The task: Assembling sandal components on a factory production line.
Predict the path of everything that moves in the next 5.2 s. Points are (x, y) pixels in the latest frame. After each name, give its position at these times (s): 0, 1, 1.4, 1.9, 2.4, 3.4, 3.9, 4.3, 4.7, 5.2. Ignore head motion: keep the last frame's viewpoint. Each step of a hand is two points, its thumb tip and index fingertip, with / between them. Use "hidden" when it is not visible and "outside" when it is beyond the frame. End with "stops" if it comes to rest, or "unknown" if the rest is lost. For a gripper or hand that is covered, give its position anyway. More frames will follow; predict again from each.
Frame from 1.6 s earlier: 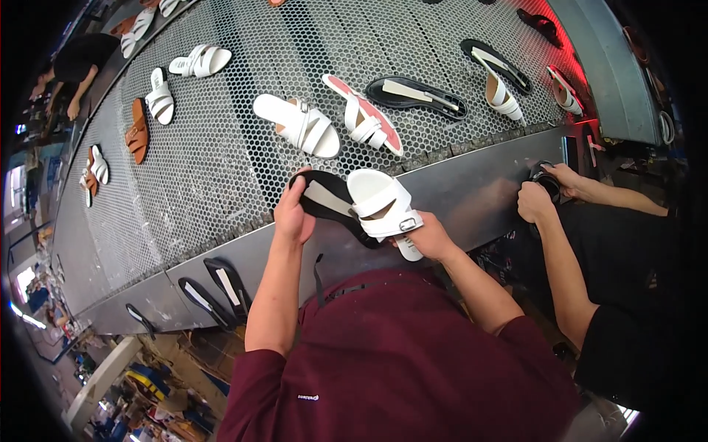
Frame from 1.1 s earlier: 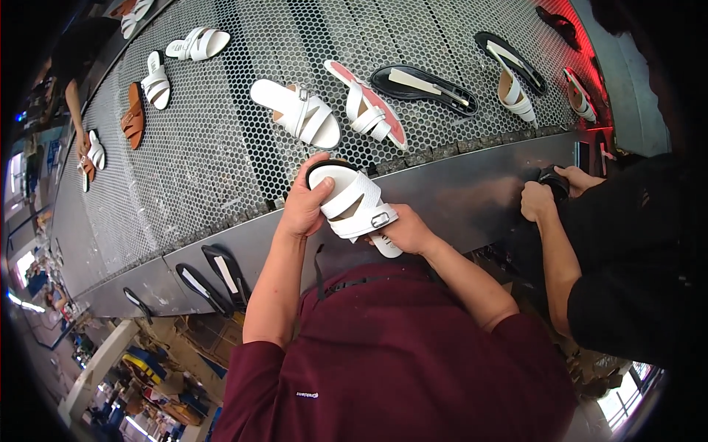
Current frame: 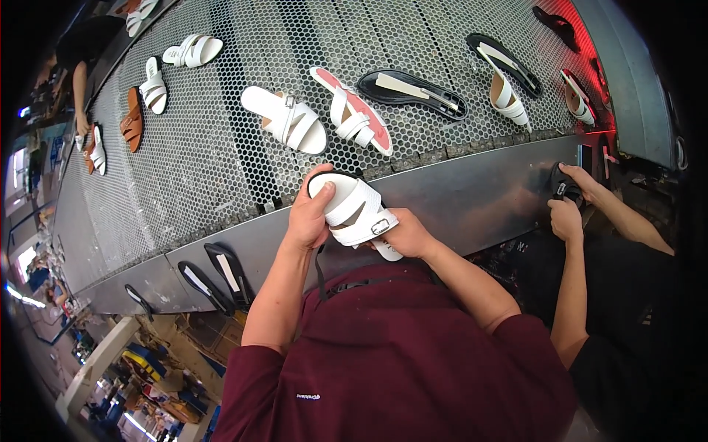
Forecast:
white buckled sandal upper: (354, 212) (370, 228) (378, 221) (387, 207) (391, 203) (426, 201) (427, 205) (434, 188) (448, 185) (460, 185)
black sandal sole: (334, 173) (379, 205) (385, 200) (412, 195) (440, 207) (455, 201) (457, 182) (457, 153) (472, 147) (479, 147)
left hand: (332, 183)/(331, 167) (346, 200)/(344, 201) (340, 197)/(340, 199) (409, 224)/(407, 197) (419, 222)/(429, 195) (432, 218)/(441, 187) (446, 200)/(439, 171) (447, 163)/(435, 165) (450, 150)/(442, 151) (443, 196)/(444, 195)
right hand: (370, 229)/(365, 231) (385, 233)/(384, 231) (410, 229)/(419, 222) (424, 217)/(429, 217) (437, 219)/(441, 194) (449, 218)/(446, 184) (460, 193)/(452, 178) (447, 188)/(437, 188) (460, 184)/(453, 186) (471, 184)/(461, 184)

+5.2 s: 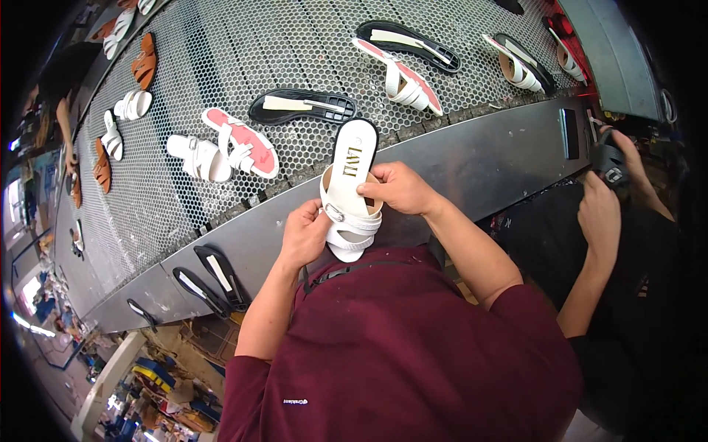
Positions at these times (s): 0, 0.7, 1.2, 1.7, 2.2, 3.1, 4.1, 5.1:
white buckled sandal upper: (352, 192) (363, 190) (305, 85) outside stops
white buckled sandal upper: (240, 144) (240, 144) (240, 144) (244, 143) (343, 210) (425, 160) (412, 165) (423, 175)
black sandal sole: (302, 106) (302, 106) (302, 106) (305, 120) (368, 171) (369, 166) (376, 132) (400, 149)
left hand: (334, 207)/(341, 204) (340, 203)/(348, 199) (274, 178)/(256, 178) (251, 179)/(253, 176) (290, 210)/(295, 204) (332, 149)/(332, 148) (387, 141)/(376, 125) (397, 161)/(388, 152)
right hand: (359, 190)/(352, 191) (374, 196)/(363, 194) (335, 117)/(329, 100) (326, 144)/(323, 112) (393, 198)/(381, 162) (433, 186)/(425, 178) (427, 189)/(420, 187) (433, 192)/(430, 189)

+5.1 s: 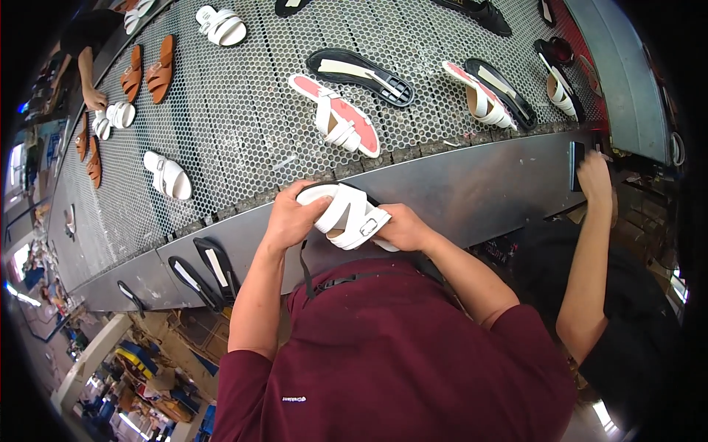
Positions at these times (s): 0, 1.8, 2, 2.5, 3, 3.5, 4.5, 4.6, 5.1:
white buckled sandal upper: (347, 215) (382, 197) (390, 193) (398, 192) (415, 188) (416, 186) (441, 179) stops
black sandal sole: (337, 185) (437, 196) (443, 190) (452, 190) (460, 180) (461, 146) (479, 138) stops
left hand: (327, 199)/(323, 188) (407, 214)/(416, 184) (408, 211)/(419, 178) (414, 211)/(424, 175) (426, 208)/(434, 168) (435, 166)/(417, 167) (429, 187)/(428, 189) stops
right hand: (368, 229)/(368, 224) (425, 209)/(425, 177) (428, 212)/(427, 174) (435, 213)/(432, 174) (443, 190)/(442, 170) (444, 175)/(436, 170) (458, 178)/(451, 182) (458, 180)/(451, 183) (459, 192)/(447, 186)

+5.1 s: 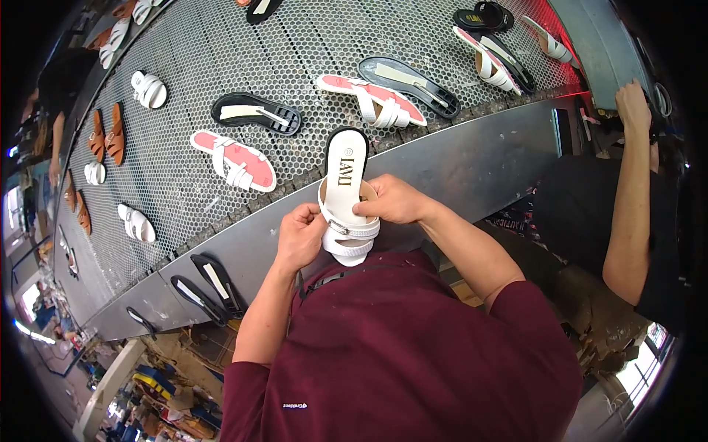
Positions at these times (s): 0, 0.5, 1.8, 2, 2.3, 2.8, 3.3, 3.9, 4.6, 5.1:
white buckled sandal upper: (348, 199) (324, 153) (223, 39) stops
white buckled sandal upper: (234, 160) (234, 160) (385, 188) (393, 185) (396, 178) (408, 167) (378, 179) (382, 176) (387, 180) (390, 192)
black sandal sole: (257, 114) (257, 114) (258, 119) (264, 117) (261, 122) (335, 172) (348, 142) (356, 137) (374, 144) (400, 160)
left hand: (327, 213)/(329, 212) (284, 195)/(286, 189) (242, 115)/(206, 120) (244, 114)/(213, 116) (217, 125)/(208, 129) (274, 148)/(286, 132) (354, 155)/(341, 132) (363, 148)/(354, 131) (375, 162)/(377, 158) (368, 160)/(369, 161)
right hand: (356, 210)/(347, 205) (343, 188)/(334, 170) (413, 204)/(402, 192) (416, 203)/(410, 195) (421, 198)/(418, 189) (425, 190)/(417, 186) (398, 201)/(391, 196) (402, 193)/(395, 192) (407, 193)/(402, 191) (415, 195)/(412, 191)

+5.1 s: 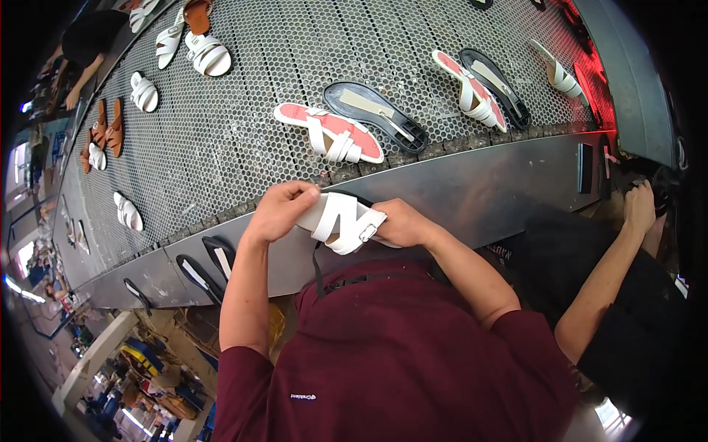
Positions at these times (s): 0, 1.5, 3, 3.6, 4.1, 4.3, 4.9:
white buckled sandal upper: (343, 222) (379, 203) (413, 196) (431, 186) (447, 182) (449, 184) (415, 136)
black sandal sole: (347, 194) (431, 211) (452, 158) (463, 146) (476, 145) (476, 146) hidden
left hand: (316, 191)/(321, 190) (400, 223)/(415, 193) (435, 183)/(414, 179) (450, 162)/(429, 167) (429, 183)/(429, 180) (434, 187)/(434, 188) (398, 174)/(385, 164)
right hand: (367, 229)/(368, 224) (422, 227)/(422, 188) (449, 183)/(444, 172) (447, 186)/(439, 190) (461, 190)/(449, 184) (460, 193)/(449, 186) (450, 176)/(437, 154)

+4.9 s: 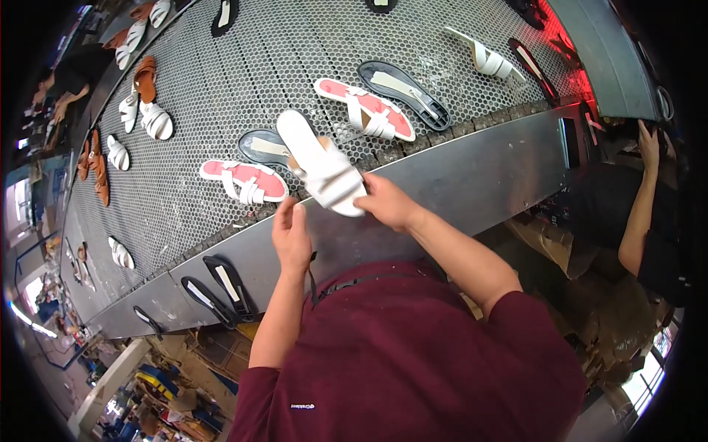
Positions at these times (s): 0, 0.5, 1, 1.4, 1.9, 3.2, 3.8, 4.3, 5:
white buckled sandal upper: (321, 166) (245, 45) stops
white buckled sandal upper: (243, 180) (246, 181) (320, 221) (391, 174) (389, 178) (389, 190) (397, 194) (403, 202) (430, 186)
black sandal sole: (269, 148) (281, 152) (346, 190) (345, 188) (350, 184) (364, 154) (373, 162) (405, 182) (434, 173)
left hand: (305, 206)/(298, 197) (265, 201)/(267, 186) (279, 206)/(283, 193) (307, 175)/(283, 169) (320, 165)/(320, 157) (364, 164)/(358, 152) (376, 178)/(369, 170) (370, 184)/(365, 183) (396, 194)/(391, 176)
right hand: (353, 200)/(341, 180) (305, 181)/(303, 141) (375, 231)/(371, 194) (402, 198)/(393, 186) (403, 200)/(396, 193) (403, 209)/(397, 209) (407, 213)/(404, 211) (413, 209)/(412, 209) (445, 198)/(448, 189)

